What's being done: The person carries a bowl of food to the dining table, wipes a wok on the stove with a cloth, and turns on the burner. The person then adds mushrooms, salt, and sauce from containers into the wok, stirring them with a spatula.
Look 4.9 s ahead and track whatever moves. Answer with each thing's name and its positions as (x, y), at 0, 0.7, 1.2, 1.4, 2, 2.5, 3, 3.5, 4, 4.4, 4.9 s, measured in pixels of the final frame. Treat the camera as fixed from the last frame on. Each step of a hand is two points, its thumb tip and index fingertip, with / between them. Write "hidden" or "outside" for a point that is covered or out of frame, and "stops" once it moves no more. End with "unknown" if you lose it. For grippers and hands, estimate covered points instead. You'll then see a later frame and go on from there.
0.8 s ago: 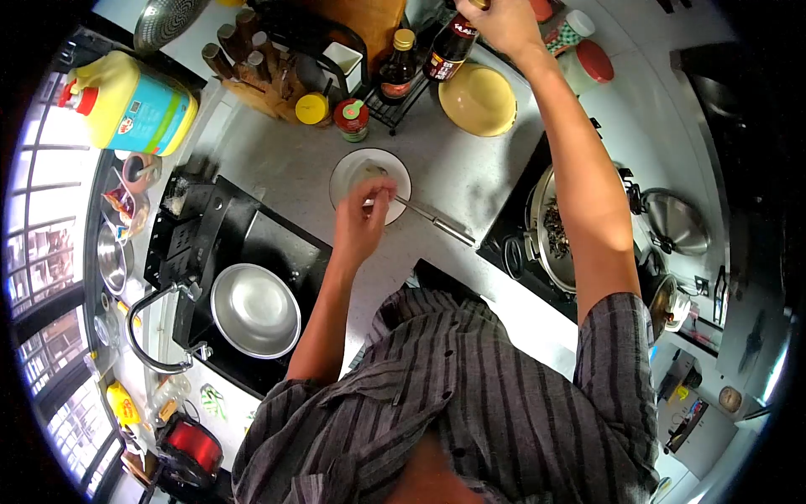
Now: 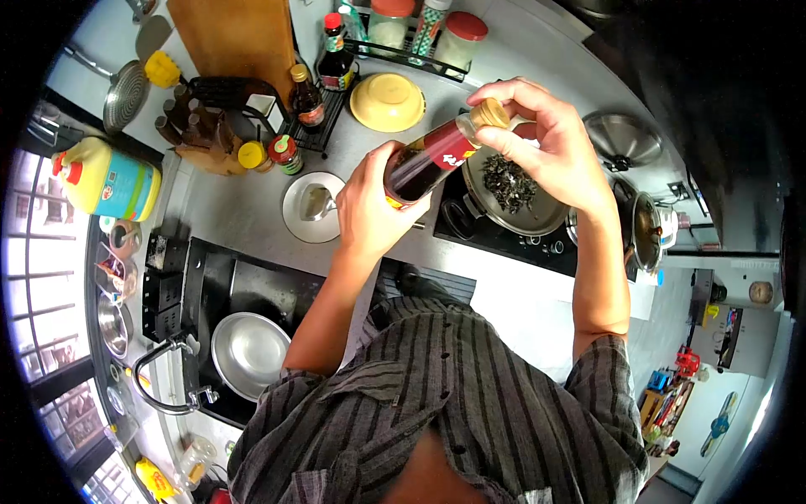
dark sauce bottle with gold cap: (435, 155) (449, 185) (352, 241) (337, 245) (303, 237) (426, 221) (478, 225) (487, 221) (485, 217) stops
metal spatula: (331, 204) (331, 204) (331, 204) (331, 204) (357, 208) (498, 205) (557, 229) (557, 234) (557, 236) (553, 240) (550, 239)
left hand: (426, 188)/(395, 144) (432, 207)/(409, 170) (376, 267)/(339, 233) (364, 266)/(325, 232) (330, 267)/(300, 226) (418, 256)/(421, 217) (468, 247)/(473, 227) (482, 243)/(484, 219) (483, 229)/(483, 218) (486, 221)/(481, 220) (487, 218)/(480, 220)
right hand: (482, 134)/(476, 105) (522, 151)/(510, 138) (385, 230)/(373, 215) (368, 260)/(351, 231) (378, 225)/(379, 213) (507, 247)/(492, 231) (556, 269)/(543, 253) (555, 269)/(543, 252) (553, 267)/(542, 249) (550, 268)/(541, 250) (546, 266)/(537, 248)

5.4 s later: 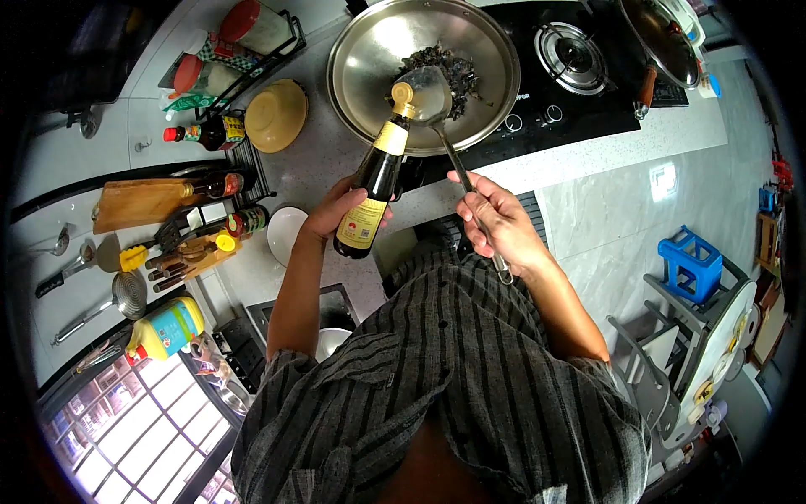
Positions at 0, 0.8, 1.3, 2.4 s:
dark sauce bottle with gold cap: (375, 179) (375, 174) (349, 170) (295, 205)
metal spatula: (456, 159) (454, 153) (470, 143) (439, 120)
left hand: (365, 191)/(386, 181) (366, 189)/(385, 176) (361, 202)/(356, 161) (317, 225)/(299, 197)
right hand: (470, 198)/(452, 179) (469, 193)/(451, 174) (484, 166)/(469, 153) (487, 147)/(479, 115)

